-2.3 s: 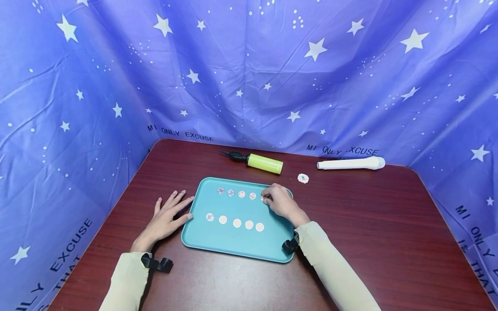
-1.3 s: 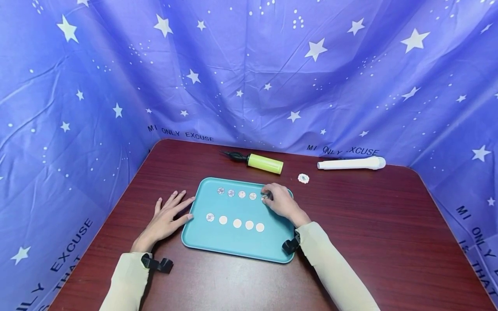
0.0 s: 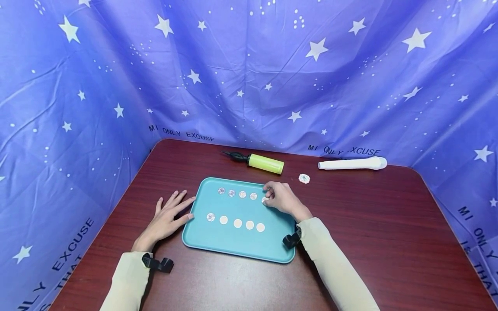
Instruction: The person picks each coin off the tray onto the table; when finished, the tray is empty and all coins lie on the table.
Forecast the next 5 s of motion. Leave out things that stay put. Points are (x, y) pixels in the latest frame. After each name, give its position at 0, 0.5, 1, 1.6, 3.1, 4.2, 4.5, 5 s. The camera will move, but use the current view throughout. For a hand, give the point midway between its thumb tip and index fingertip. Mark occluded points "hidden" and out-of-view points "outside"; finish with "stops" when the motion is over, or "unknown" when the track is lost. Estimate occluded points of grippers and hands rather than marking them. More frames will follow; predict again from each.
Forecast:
small round coin: (265, 200) (266, 200) (266, 201) (272, 202) (305, 203) stops
right hand: (267, 197) (267, 200) (268, 201) (275, 199) (310, 202) (312, 203) (312, 203) (306, 195)

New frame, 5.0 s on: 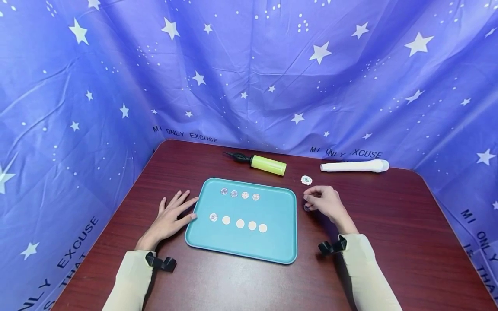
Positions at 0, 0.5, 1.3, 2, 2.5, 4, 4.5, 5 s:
right hand: (309, 197) (288, 193) (264, 196) (257, 196) (256, 194) (257, 196) (260, 196) (268, 194)

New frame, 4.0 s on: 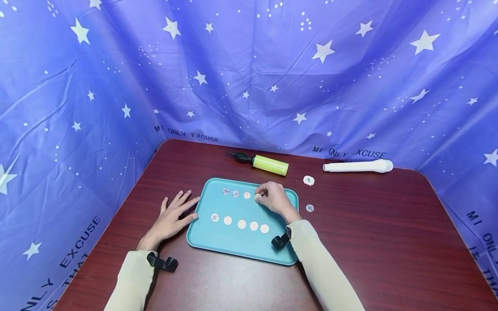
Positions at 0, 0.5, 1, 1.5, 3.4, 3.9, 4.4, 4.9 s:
small round coin: (258, 197) (260, 198) (267, 198) (275, 199) (321, 208) stops
right hand: (259, 197) (262, 196) (270, 195) (278, 196) (328, 206) stops

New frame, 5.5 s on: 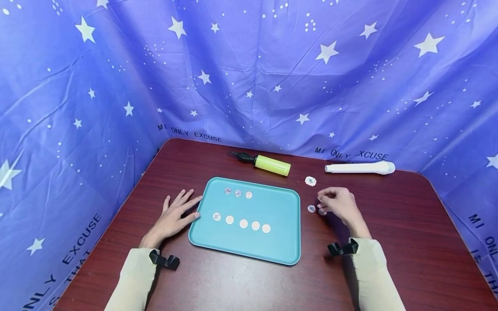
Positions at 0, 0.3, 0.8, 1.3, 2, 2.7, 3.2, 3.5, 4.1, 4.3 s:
right hand: (323, 197) (308, 190) (280, 187) (263, 192) (250, 194) stops

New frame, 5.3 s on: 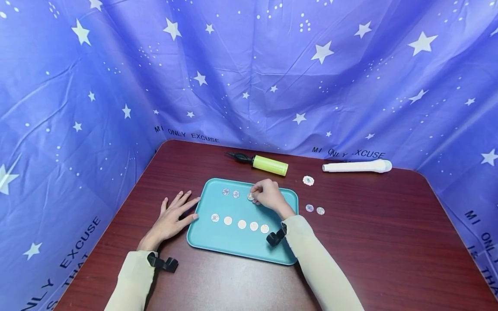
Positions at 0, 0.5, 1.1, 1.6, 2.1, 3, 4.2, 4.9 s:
small round coin: (251, 196) (257, 198) (271, 197) (288, 197) (305, 198) (331, 207) (333, 211) (332, 212)
right hand: (255, 195) (261, 195) (276, 195) (294, 196) (313, 197) (337, 206) (340, 211) (339, 204)

